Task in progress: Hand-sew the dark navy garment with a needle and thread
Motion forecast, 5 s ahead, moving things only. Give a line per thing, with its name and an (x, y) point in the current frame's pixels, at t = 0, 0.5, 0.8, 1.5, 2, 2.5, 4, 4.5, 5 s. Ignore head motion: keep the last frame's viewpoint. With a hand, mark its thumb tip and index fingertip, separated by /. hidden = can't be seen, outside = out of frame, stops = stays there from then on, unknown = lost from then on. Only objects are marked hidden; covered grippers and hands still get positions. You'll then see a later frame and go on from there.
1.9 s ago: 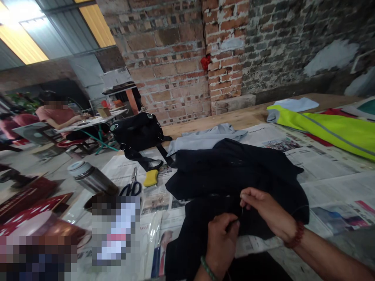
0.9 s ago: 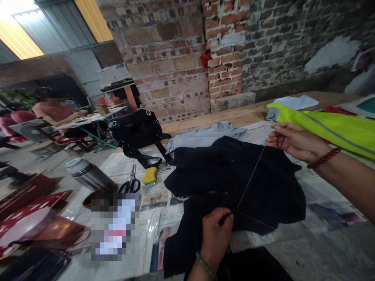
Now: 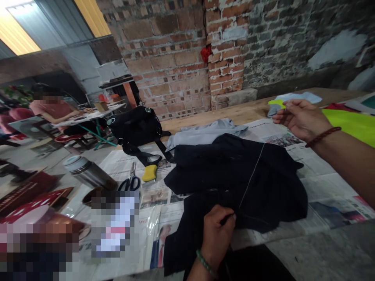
sewing needle with thread: (284, 106) (236, 201) (238, 208) (234, 209) (240, 223) (236, 219) hidden hidden (310, 209)
left hand: (232, 216)/(239, 217) (233, 218)/(240, 218) (233, 218)/(241, 220) (232, 216)/(239, 216) (232, 217)/(238, 213) (231, 219)/(235, 207) (232, 222)/(233, 203) (232, 224)/(234, 204) (228, 233)/(232, 219)
right hand: (284, 106)/(284, 104) (241, 194)/(235, 203) (239, 200)/(238, 211) (234, 205)/(220, 202) (249, 225)/(240, 219) (243, 223)/(236, 219) unknown

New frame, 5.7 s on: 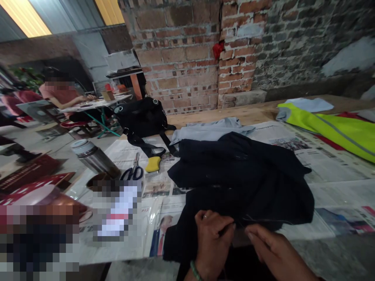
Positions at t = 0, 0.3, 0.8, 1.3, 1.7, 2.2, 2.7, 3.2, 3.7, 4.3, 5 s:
sewing needle with thread: (243, 229) (240, 227) (239, 219) (237, 212) (239, 203) (277, 138) (298, 121) (268, 168) (237, 216) (231, 218) (233, 224)
right hand: (249, 234)/(246, 244) (244, 228)/(245, 244) (249, 212)/(241, 208) (239, 205)/(238, 213) (245, 183)/(244, 187) (272, 142)/(273, 142) (294, 123)/(297, 124) (250, 175)/(243, 175) (241, 209)/(238, 219) (231, 212)/(217, 209) (238, 227)/(233, 229)

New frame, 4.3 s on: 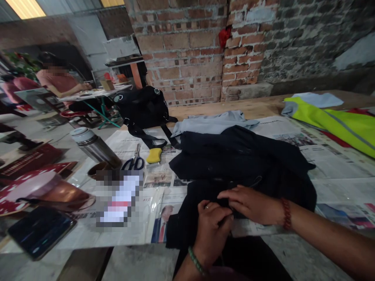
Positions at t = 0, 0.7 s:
right hand: (231, 204)/(217, 200) (238, 218)/(232, 220)

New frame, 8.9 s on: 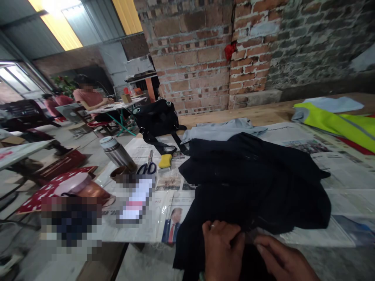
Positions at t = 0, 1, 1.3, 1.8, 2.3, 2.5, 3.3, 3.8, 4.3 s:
sewing needle with thread: hidden (238, 221) (242, 216) (238, 198) (238, 173) (237, 174) (237, 176) (237, 173) (249, 151)
left hand: (239, 236)/(245, 236) (236, 229)/(244, 231) (238, 225)/(245, 225) (231, 212)/(238, 214) (223, 211)/(228, 210) (195, 200)/(198, 191) (171, 174)/(167, 169) (221, 213)/(220, 200) (230, 224)/(227, 213)

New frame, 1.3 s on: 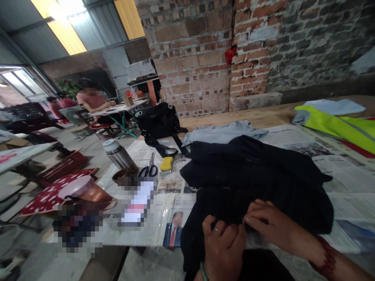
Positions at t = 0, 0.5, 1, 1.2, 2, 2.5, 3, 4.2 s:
sewing needle with thread: (243, 220) (239, 201) (239, 177) (238, 178) (238, 179) (238, 177) (249, 154) (270, 126)
left hand: (240, 229)/(246, 229) (232, 216)/(240, 218) (224, 215)/(229, 214) (196, 204)/(199, 195) (172, 177)/(168, 172) (222, 217)/(221, 204) (231, 228)/(228, 217) (228, 225)/(232, 226)
right hand: (243, 218)/(245, 232) (241, 199)/(241, 206) (240, 176)/(238, 179) (239, 181)/(237, 182) (238, 183)/(236, 184) (238, 181)/(236, 182) (250, 159)/(248, 160) (270, 125)/(272, 127)

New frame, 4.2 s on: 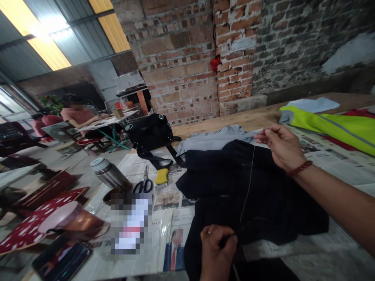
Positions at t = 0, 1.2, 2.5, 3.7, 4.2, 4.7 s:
sewing needle with thread: (261, 131) (238, 229) (237, 229) hidden hidden hidden
left hand: (233, 238)/(237, 238) (235, 239)/(241, 240) (235, 240)/(240, 245) (232, 241)/(238, 242) (231, 240)/(240, 240) (233, 240)/(235, 242)
right hand: (261, 131)/(263, 133) (241, 223)/(238, 235) (246, 232)/(239, 231) unknown

